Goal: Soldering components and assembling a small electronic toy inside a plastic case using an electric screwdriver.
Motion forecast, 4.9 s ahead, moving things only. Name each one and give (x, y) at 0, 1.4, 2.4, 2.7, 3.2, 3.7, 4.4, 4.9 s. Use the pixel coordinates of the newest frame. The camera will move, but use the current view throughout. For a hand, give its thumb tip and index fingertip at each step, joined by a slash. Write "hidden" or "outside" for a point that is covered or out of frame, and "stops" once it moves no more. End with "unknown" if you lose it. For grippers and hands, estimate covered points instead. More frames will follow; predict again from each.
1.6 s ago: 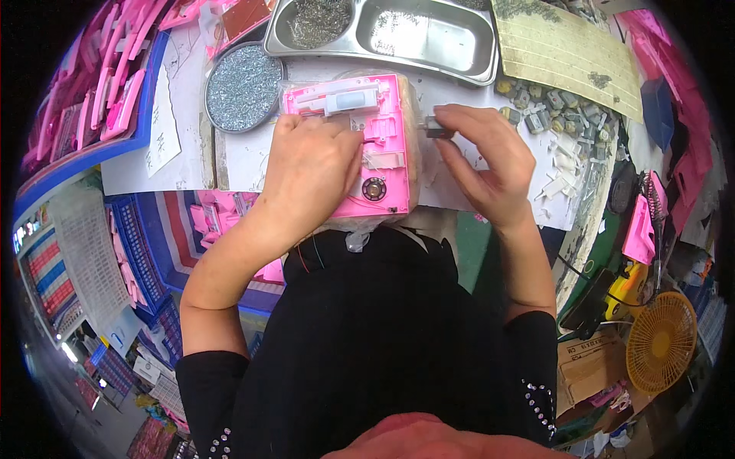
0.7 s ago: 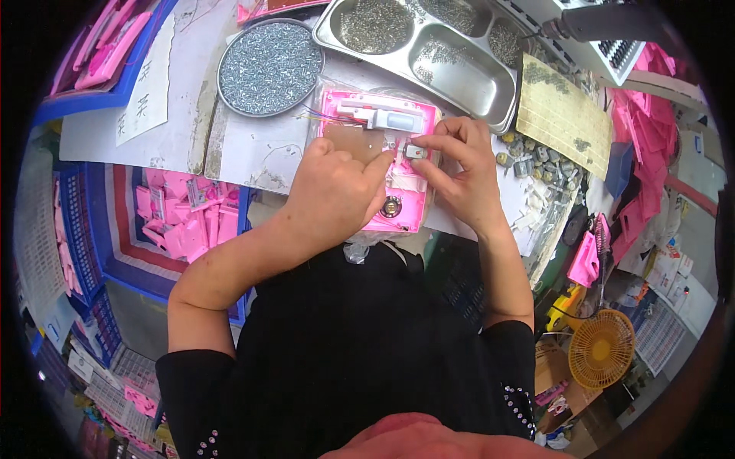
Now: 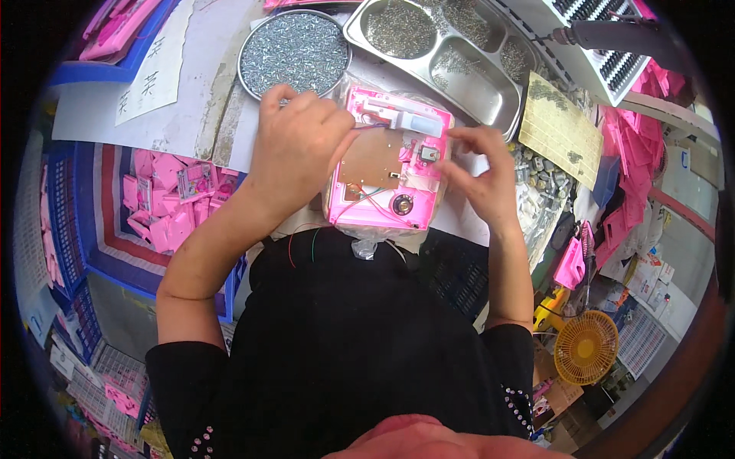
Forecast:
black soldering iron: (589, 269) (589, 269) (589, 269) (589, 269) (589, 269) (589, 269) (589, 269) (592, 288)
left hand: (353, 138)/(345, 129) (391, 151)/(394, 140) (363, 141)/(363, 135) (365, 132)/(366, 117) (422, 153)/(433, 148) (421, 151)/(424, 149) (413, 151)/(413, 147) (416, 168)/(418, 163)
right hand: (436, 167)/(444, 141) (398, 185)/(412, 181) (391, 138)/(387, 128) (416, 157)/(419, 148) (432, 165)/(444, 155) (434, 162)/(444, 160) (577, 281)/(570, 275) (579, 306)/(587, 283)

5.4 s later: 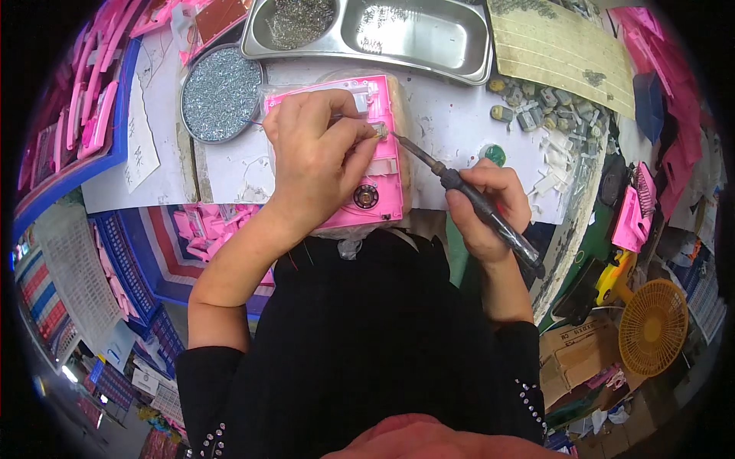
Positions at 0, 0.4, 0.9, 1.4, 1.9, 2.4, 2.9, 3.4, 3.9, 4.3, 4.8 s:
black soldering iron: (471, 197) (466, 195) (465, 196) (480, 192) (482, 188) (467, 188) (453, 197) (461, 195) (476, 194) (484, 185) (438, 148)
left hand: (370, 141)/(365, 136) (370, 143)/(366, 136) (370, 144)/(368, 131) (371, 143)/(367, 132) (369, 144)/(366, 133) (369, 134)/(367, 127) (370, 132)/(367, 127) (371, 129)/(367, 128) (373, 130)/(367, 127) (279, 155)/(274, 120) (276, 125)/(264, 110)
right hand: (444, 195)/(463, 174) (438, 193)/(455, 173) (439, 194)/(454, 173) (456, 190)/(475, 168) (456, 189)/(476, 165) (439, 185)/(456, 163) (431, 188)/(442, 175) (438, 188)/(451, 172) (451, 184)/(472, 170) (462, 177)/(484, 159) (412, 154)/(428, 122)

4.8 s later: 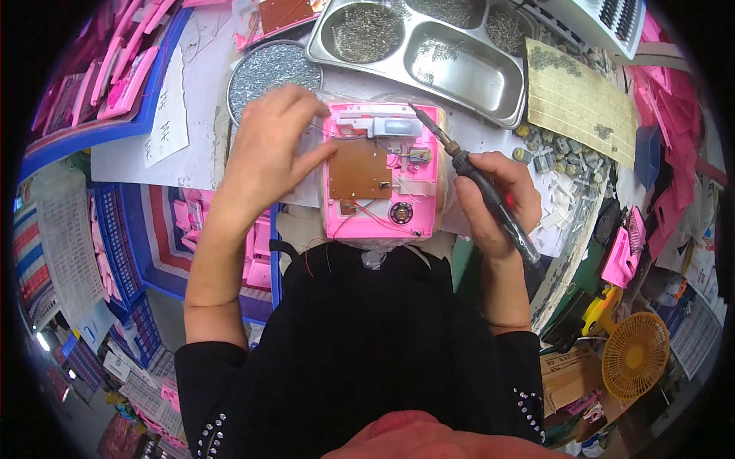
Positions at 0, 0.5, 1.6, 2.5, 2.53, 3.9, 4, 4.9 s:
black soldering iron: (477, 179) (448, 136) (477, 194) (453, 206) (453, 206) (458, 197) (458, 196) (465, 201)
left hand: (328, 131)/(321, 114) (375, 140)/(375, 140) (379, 151)/(367, 150) (378, 148)/(367, 144) stops
right hand: (454, 181)/(472, 156) (404, 151)/(432, 89) (455, 193)/(480, 172) (436, 197)/(447, 188) (436, 197)/(447, 189) (439, 193)/(449, 178) (442, 193)/(449, 177) (448, 197)/(457, 179)

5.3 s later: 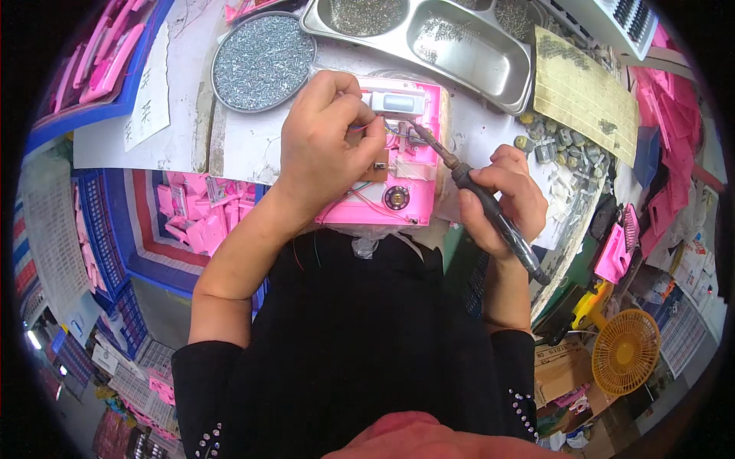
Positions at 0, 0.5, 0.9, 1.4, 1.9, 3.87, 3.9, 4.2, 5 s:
black soldering iron: (481, 195) (479, 196) (463, 184) (465, 188) (480, 195) (483, 242) (482, 241) (479, 239) (495, 245)
left hand: (371, 120)/(365, 119) (377, 123)/(365, 123) (377, 123)/(366, 122) (377, 123)/(365, 123) (377, 123)/(366, 122) (386, 182)/(392, 174) stops
right hand: (458, 190)/(478, 174) (456, 190)/(473, 174) (437, 174)/(453, 159) (443, 179)/(457, 163) (457, 188)/(474, 172) (463, 235)/(468, 221) (460, 234)/(467, 221) (457, 233)/(464, 220) (478, 240)/(487, 227)

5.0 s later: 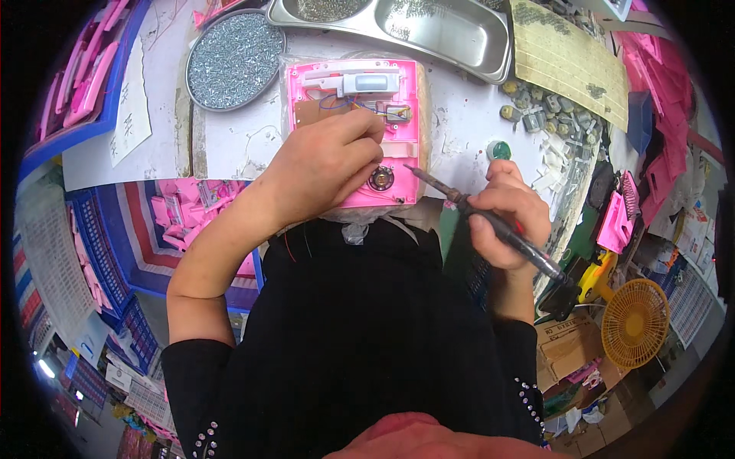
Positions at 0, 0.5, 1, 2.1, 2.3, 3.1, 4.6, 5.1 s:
black soldering iron: (488, 218) (484, 215) (473, 219) (485, 226) (485, 225) (497, 220) (634, 232) (634, 232)
left hand: (371, 165)/(372, 157) (371, 169)/(379, 160) (364, 172)/(380, 160) (361, 176)/(378, 164) (358, 179)/(378, 164) (351, 171)/(366, 157) (343, 115)/(330, 102) (373, 154)/(395, 119)
right hand: (470, 215)/(477, 200) (469, 214)/(477, 198) (453, 216)/(457, 201) (464, 218)/(473, 203) (466, 217)/(474, 201) (480, 217)/(491, 200) (507, 174)/(515, 158) (426, 129)/(434, 119)

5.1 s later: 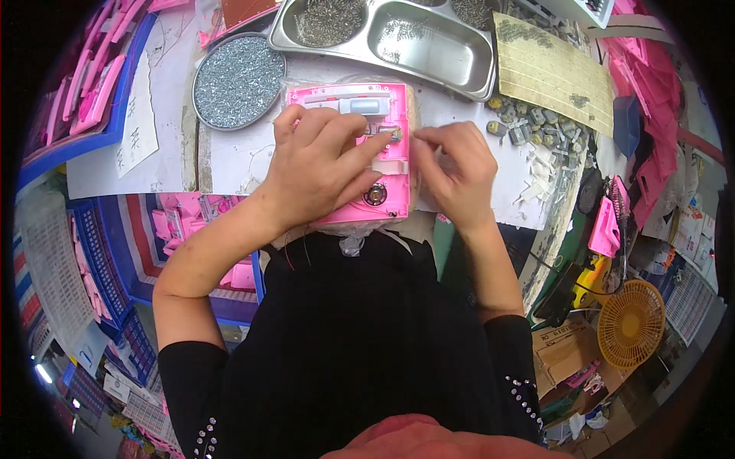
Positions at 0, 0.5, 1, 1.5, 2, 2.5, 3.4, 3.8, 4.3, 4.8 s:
right hand: (416, 147)/(422, 137) (400, 134)/(419, 136) (399, 136)/(415, 135) (416, 126)/(431, 128) (398, 137)/(413, 135) (407, 136)/(416, 129) (404, 132)/(415, 124) (410, 144)/(410, 131) (412, 144)/(410, 131) (404, 134)/(415, 138)

